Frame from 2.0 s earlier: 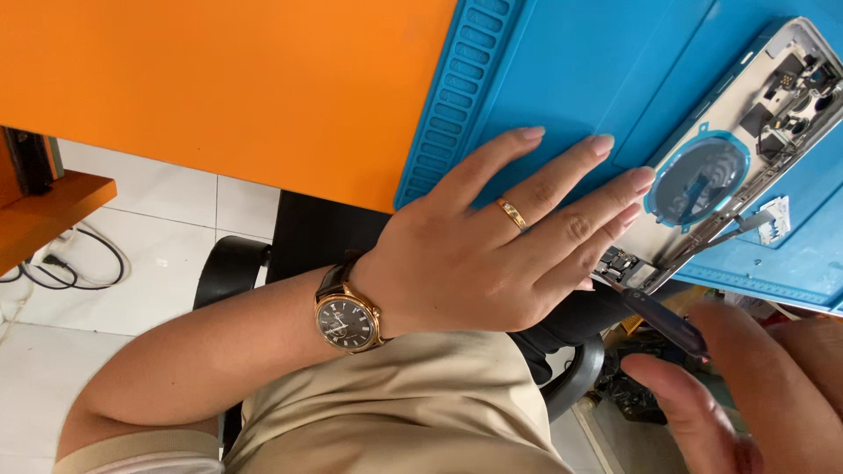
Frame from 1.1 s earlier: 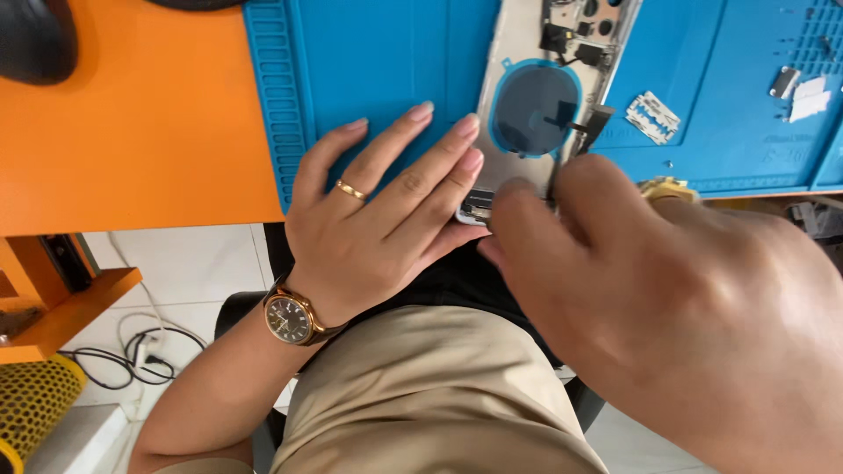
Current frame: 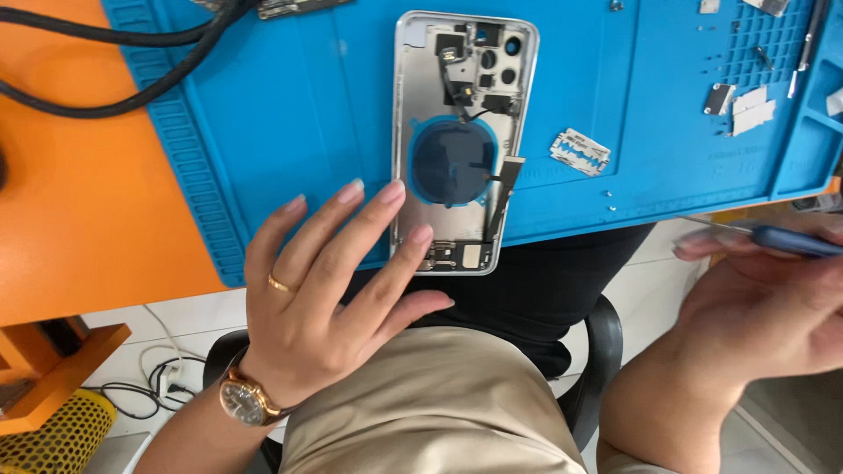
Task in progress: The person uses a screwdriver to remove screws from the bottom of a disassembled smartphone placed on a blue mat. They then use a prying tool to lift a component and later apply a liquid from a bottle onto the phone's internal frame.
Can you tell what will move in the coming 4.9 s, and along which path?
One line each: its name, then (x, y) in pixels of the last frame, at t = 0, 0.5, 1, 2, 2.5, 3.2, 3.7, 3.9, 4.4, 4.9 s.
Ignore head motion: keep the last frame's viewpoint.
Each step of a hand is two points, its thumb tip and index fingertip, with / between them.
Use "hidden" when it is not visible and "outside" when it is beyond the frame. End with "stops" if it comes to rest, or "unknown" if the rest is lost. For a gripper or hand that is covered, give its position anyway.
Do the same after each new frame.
silver phone housing with blue-ringed coil: (458, 145) (445, 143) (432, 143) (437, 147) (463, 153) (458, 158) (462, 144) (462, 142) (447, 141) (448, 142)
small blue screwdriver: (782, 238) (745, 263) outside outside hidden hidden hidden hidden hidden hidden
black precision screwdriver with silver rings: hidden hidden hidden outside outside (715, 333) (704, 284) (745, 268) (745, 230) (685, 317)
left hand: (459, 298)/(429, 237) (479, 265)/(472, 250) (469, 275)/(468, 249) (466, 280)/(451, 244) (489, 270)/(473, 237) (490, 287)/(468, 259) (483, 262)/(472, 254) (490, 267)/(472, 250) (498, 280)/(480, 232) (553, 357)/(544, 310)
right hand: (837, 276)/(817, 233) (815, 265)/(760, 258) outside outside outside (682, 351)/(686, 301) (697, 288)/(709, 266) (742, 279)/(756, 253) (736, 225)/(733, 218) (709, 329)/(684, 297)

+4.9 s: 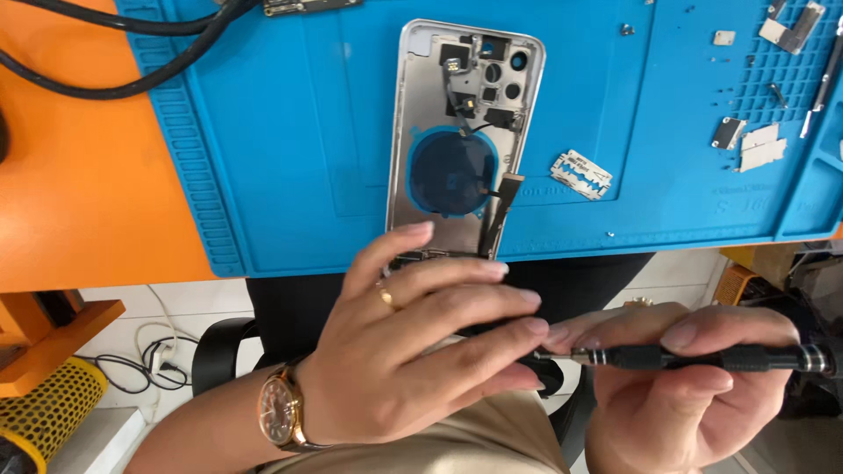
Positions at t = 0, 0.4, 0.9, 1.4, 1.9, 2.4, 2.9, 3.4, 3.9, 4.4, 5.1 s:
silver phone housing with blue-ringed coil: (458, 154) (453, 154) (453, 153) (454, 153) (453, 151) (445, 147) (448, 150) (448, 149) (449, 146) (456, 142) (433, 143)
black precision screwdriver with silver rings: (685, 358) (646, 381) (642, 385) (642, 388) (629, 328) (607, 292) (573, 322) (507, 295) (568, 312) (576, 307) (584, 386)
left hand: (545, 383)/(540, 334) (499, 375)/(504, 366) (480, 366)/(504, 363) (481, 363)/(497, 359) (434, 294)/(435, 293) (415, 291)/(409, 295) (418, 287)/(395, 306) (425, 290)/(405, 295) (423, 290)/(423, 283) (431, 291)/(421, 287) (430, 321)/(439, 262)
right hand: (708, 375)/(686, 335) (654, 394)/(645, 349) (656, 398)/(649, 356) (637, 409)/(644, 360) (617, 340)/(641, 312) (567, 283)/(601, 268) (526, 319)/(552, 297) (502, 455)/(518, 313) (539, 350)/(619, 345) (549, 347)/(615, 329) (592, 446)/(592, 385)

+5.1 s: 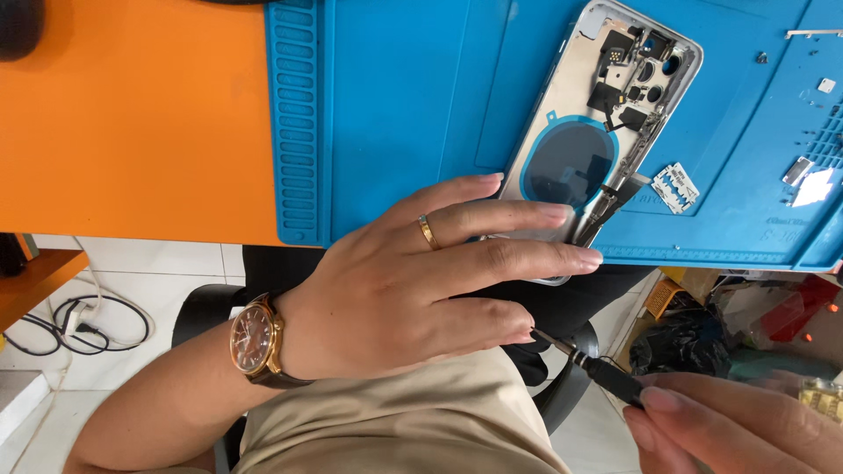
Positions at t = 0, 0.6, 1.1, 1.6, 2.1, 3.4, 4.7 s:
silver phone housing with blue-ringed coil: (585, 142) (582, 145) (581, 142) (581, 150) (579, 150) (587, 147) (567, 166)
black precision screwdriver with silver rings: (630, 390) (617, 394) (637, 367) (620, 333) (608, 333) hidden (601, 289)
left hand: (535, 322)/(581, 267) (530, 322)/(576, 264) (540, 351)/(570, 276) (548, 257)/(554, 221) (555, 240)/(569, 205) (549, 316)/(578, 221) (542, 352)/(518, 187)
right hand: (630, 444)/(645, 390) (619, 448)/(628, 391) (638, 414)/(661, 370) (619, 357)/(635, 340) (582, 393)/(635, 329) unknown

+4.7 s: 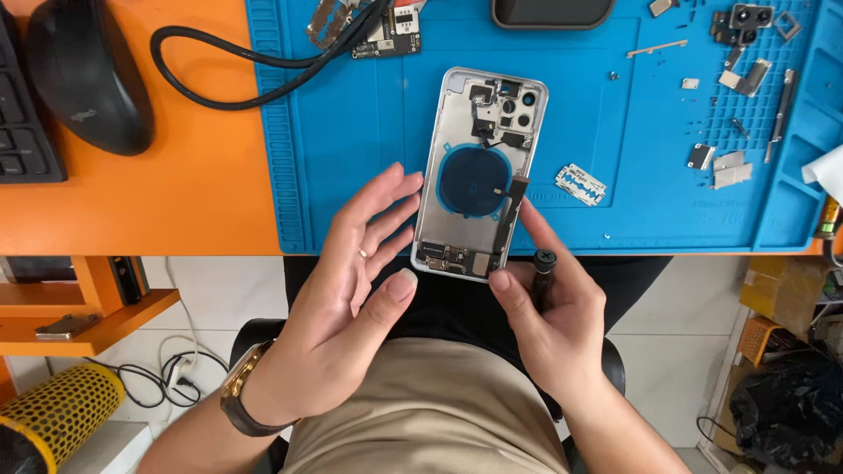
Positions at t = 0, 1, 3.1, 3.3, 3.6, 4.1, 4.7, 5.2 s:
silver phone housing with blue-ringed coil: (479, 175) (472, 197) (281, 65) (279, 53) (275, 41) (281, 60) stops
black precision screwdriver with silver rings: (543, 276) outside hidden hidden hidden hidden hidden hidden
left hand: (409, 283)/(399, 182) (402, 281)/(397, 238) (220, 93)/(234, 141) (218, 73)/(226, 117) (215, 61)/(223, 99) (397, 310)/(417, 310) (348, 297)/(353, 281) (364, 306)/(363, 267)
right hand: (498, 279)/(528, 213) outside unknown

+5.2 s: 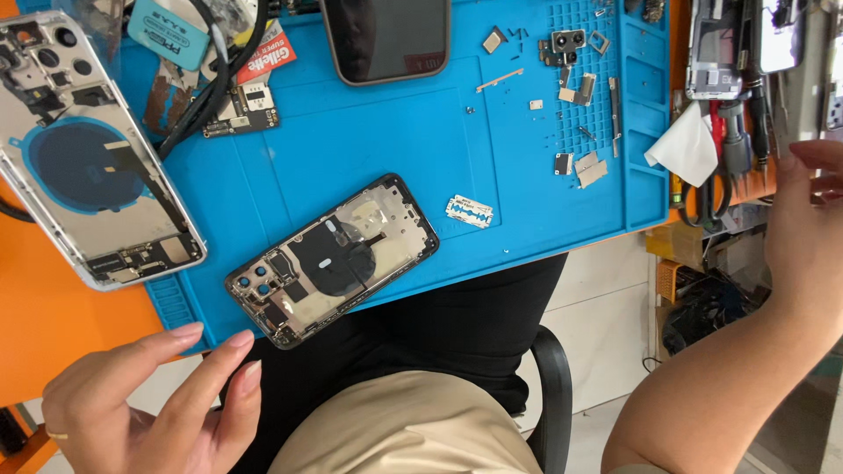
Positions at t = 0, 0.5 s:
left hand: (254, 377)/(243, 336) (280, 336)/(265, 299)
right hand: (794, 167)/(791, 157) (502, 330)/(511, 318)

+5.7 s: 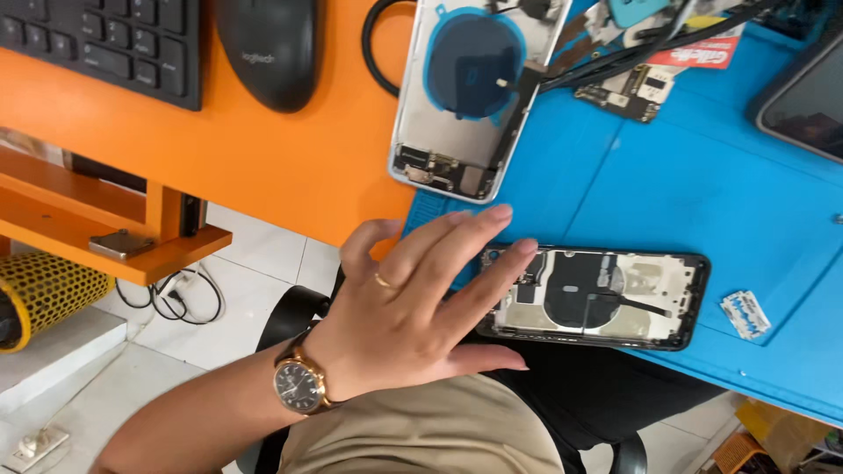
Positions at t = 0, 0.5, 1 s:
dark phone housing with black coil: (593, 296) (579, 314) (568, 297)
left hand: (543, 376)/(529, 250) (526, 365)/(494, 268) (471, 347)/(473, 274)

